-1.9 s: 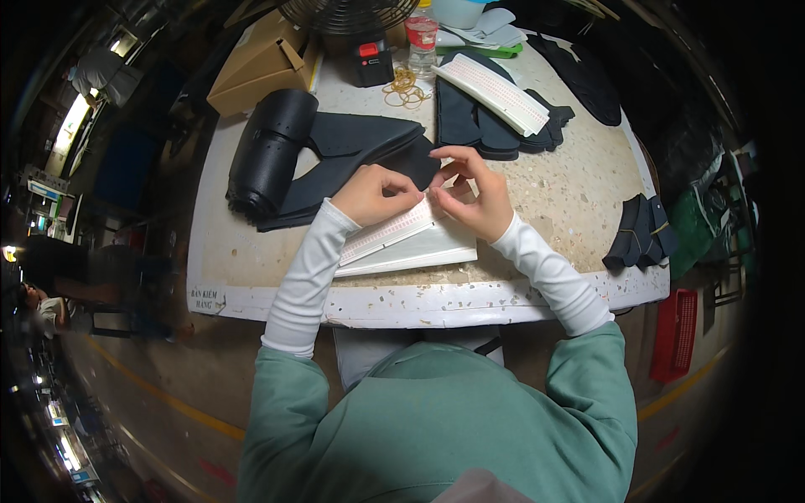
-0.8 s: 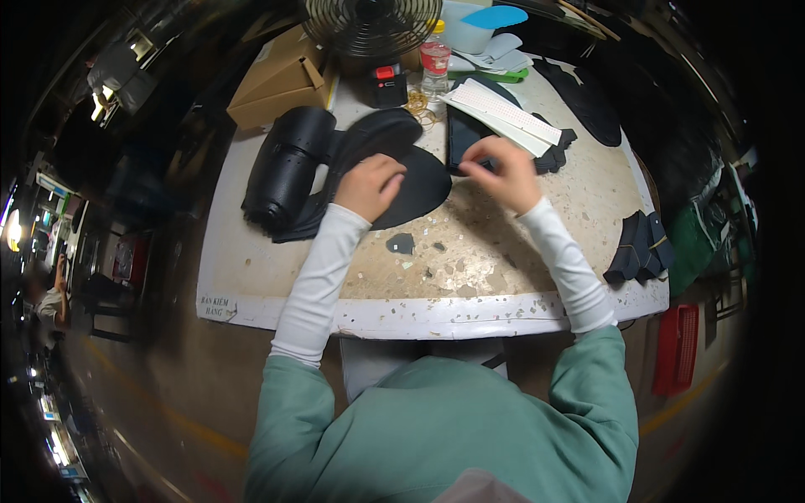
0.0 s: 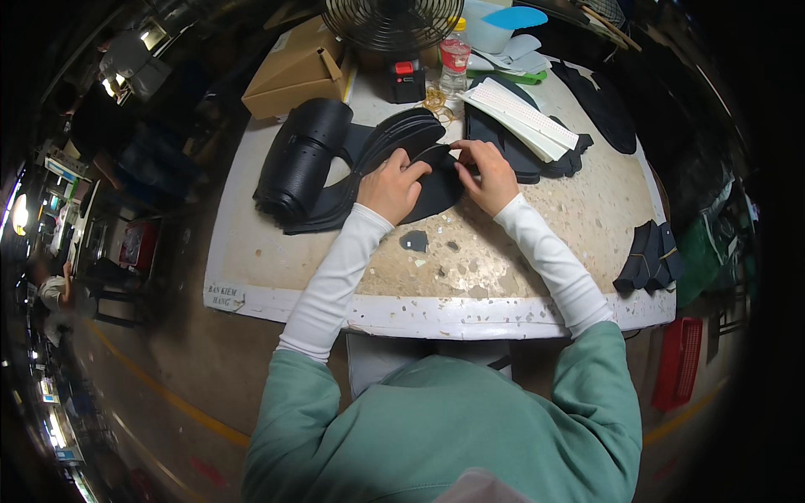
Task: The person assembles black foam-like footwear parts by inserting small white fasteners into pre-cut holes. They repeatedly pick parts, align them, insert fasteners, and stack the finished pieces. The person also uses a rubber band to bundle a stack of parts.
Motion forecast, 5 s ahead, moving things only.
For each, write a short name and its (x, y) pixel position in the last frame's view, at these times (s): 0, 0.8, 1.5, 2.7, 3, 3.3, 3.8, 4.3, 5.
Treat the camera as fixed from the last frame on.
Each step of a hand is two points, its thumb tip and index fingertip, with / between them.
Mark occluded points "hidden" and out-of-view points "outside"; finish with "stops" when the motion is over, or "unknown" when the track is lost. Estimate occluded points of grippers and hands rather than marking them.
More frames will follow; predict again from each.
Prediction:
stack of black U-shaped shoe uppers: (362, 163) (364, 166) (362, 163) (365, 172) (354, 175) (357, 173) (372, 173) (386, 233) (309, 261)
left hand: (415, 184)/(426, 169) (411, 180)/(430, 158) (414, 180)/(409, 175) (231, 182)/(217, 181) (250, 184)/(258, 186) (268, 169)/(223, 158) (265, 162)/(255, 147) (338, 237)/(338, 256) (342, 327)/(364, 282)
right hand: (457, 168)/(456, 155) (464, 164)/(469, 154) (471, 165)/(472, 156) (480, 178)/(477, 167) (467, 159)/(467, 153) (468, 160)/(458, 156) (476, 160)/(458, 159) (483, 176)/(475, 153) (351, 285)/(287, 227)

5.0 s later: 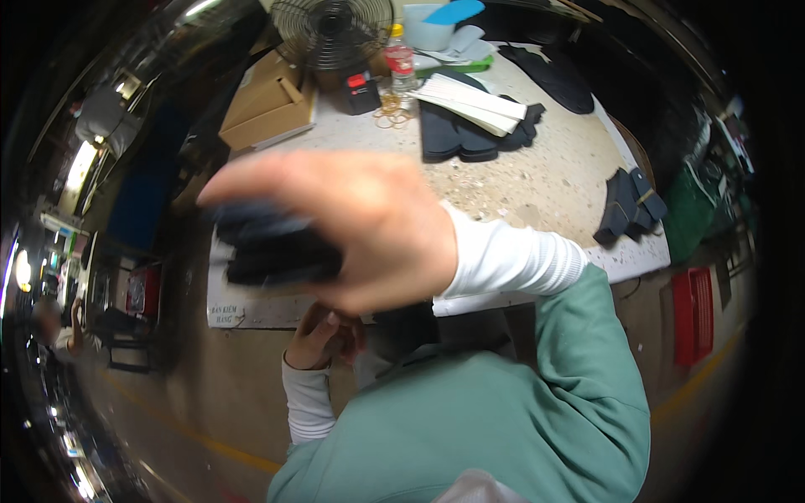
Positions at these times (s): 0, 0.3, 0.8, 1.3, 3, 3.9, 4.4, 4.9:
stack of black U-shaped shoe uppers: (279, 245) (277, 298) (338, 226) (373, 203) (402, 220) (344, 255) (258, 316) (375, 220)
left hand: (326, 313)/(345, 274) (308, 278)/(362, 260) (278, 208)/(314, 227) (305, 198)/(342, 224) (324, 202)/(382, 217) (224, 209)/(304, 204) (340, 293)/(309, 270) (254, 304)/(253, 280)
right hand: (310, 253)/(243, 198) (312, 284)/(245, 249) (408, 113)/(309, 23) (415, 188)/(294, 105) (433, 245)/(331, 112) (365, 254)/(293, 178) (270, 302)/(222, 230) (353, 160)/(384, 140)

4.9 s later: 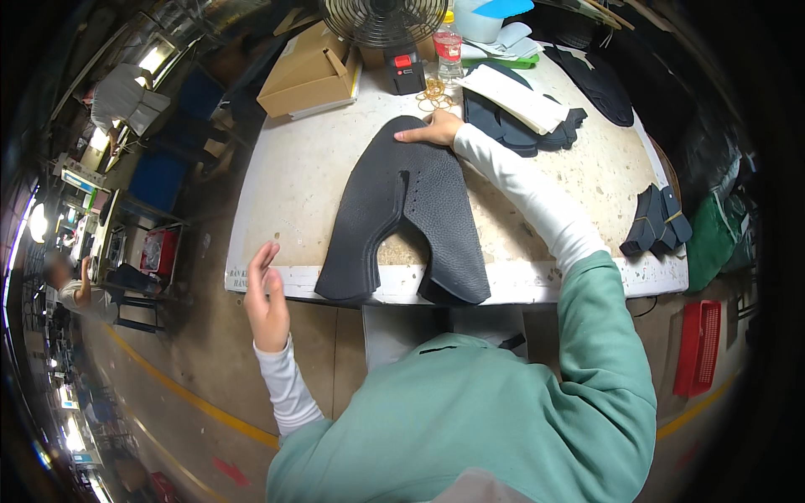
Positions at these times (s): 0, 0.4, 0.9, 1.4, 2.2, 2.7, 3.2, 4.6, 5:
left hand: (278, 269)/(279, 245) (390, 247)/(405, 234) (384, 244)/(413, 239) (393, 426)/(410, 395) outside/(412, 497) outside outside (323, 249)/(293, 189) (312, 234)/(335, 230)
right hand: (394, 138)/(425, 124) (427, 114)/(431, 115) (508, 203)/(470, 199) (521, 198)/(484, 190) (507, 206)/(472, 198) (506, 207)/(473, 198) (502, 210)/(473, 200) (503, 202)/(488, 189) (420, 261)/(418, 257)

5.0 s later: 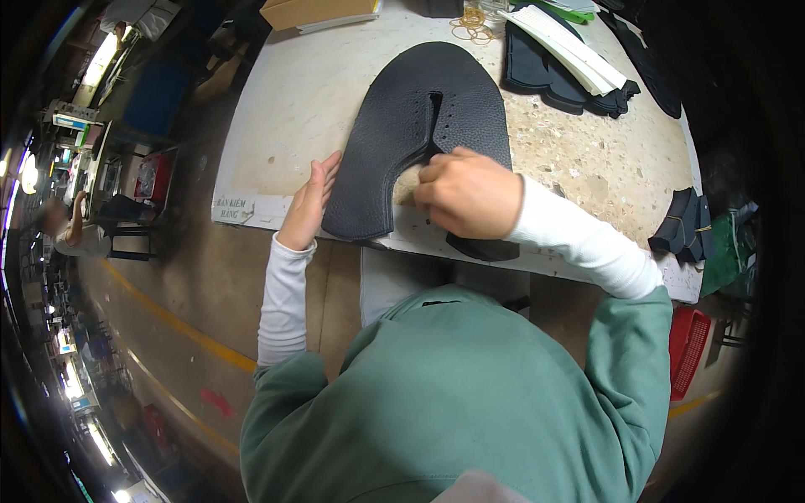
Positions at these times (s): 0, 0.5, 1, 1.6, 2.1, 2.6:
left hand: (311, 161)/(338, 157) (304, 160)/(348, 158) (300, 222)/(320, 222) (333, 241)/(336, 237) (438, 181)/(431, 163) (442, 204)/(447, 182)
right hand: (437, 207)/(434, 201) (416, 221)/(411, 202) (417, 58)/(413, 55) (439, 31)/(444, 45) (536, 119)/(507, 107) (544, 156)/(509, 136)

